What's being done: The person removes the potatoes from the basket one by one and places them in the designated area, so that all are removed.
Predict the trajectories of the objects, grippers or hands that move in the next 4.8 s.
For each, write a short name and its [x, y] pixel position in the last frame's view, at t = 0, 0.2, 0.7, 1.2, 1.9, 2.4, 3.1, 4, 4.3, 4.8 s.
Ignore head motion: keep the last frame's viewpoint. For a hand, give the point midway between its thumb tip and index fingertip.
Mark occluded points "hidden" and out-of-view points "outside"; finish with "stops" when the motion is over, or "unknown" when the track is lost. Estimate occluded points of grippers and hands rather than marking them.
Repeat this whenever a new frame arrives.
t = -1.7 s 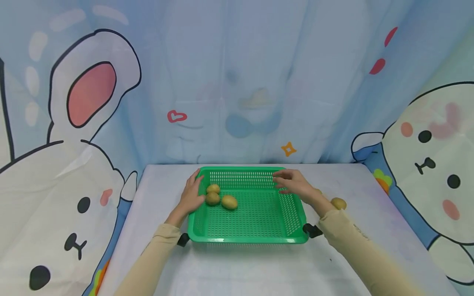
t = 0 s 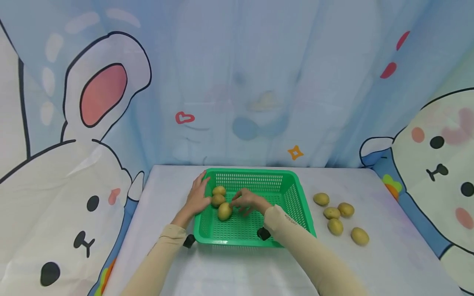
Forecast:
large yellow potato: [225, 211] [225, 212] [226, 212] [245, 202] [281, 190] [318, 199] [376, 234] [378, 243] stops
right hand: [244, 201] [241, 202] [240, 204] [259, 195] [295, 183] [333, 191] [395, 230] [395, 240] [400, 235] [370, 206]

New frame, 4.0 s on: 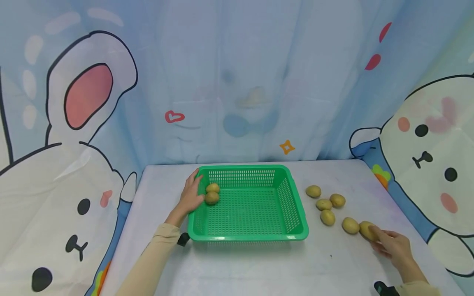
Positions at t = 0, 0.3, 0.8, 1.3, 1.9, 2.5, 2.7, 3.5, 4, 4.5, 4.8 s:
yellow potato: [213, 188] [213, 188] [213, 188] [213, 188] [213, 188] [211, 188] [211, 188] [213, 189] [230, 184] [282, 191] [310, 197]
right hand: [385, 227] [389, 223] [360, 196] [286, 172] [232, 185] [228, 185] [229, 185] [231, 184] [247, 180] [298, 186] [327, 193]

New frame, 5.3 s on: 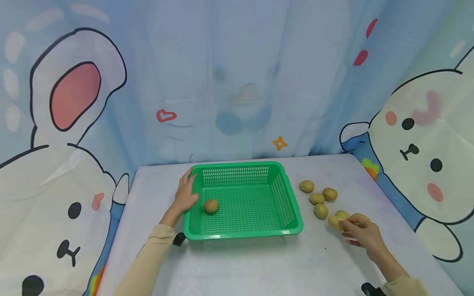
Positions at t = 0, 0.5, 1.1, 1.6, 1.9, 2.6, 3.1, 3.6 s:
yellow potato: [337, 222] [331, 231] [332, 230] stops
round brown potato: [210, 206] [210, 206] [210, 206] [210, 206] [210, 206] [212, 206] [284, 180] hidden
right hand: [353, 217] [348, 227] [350, 224] unknown

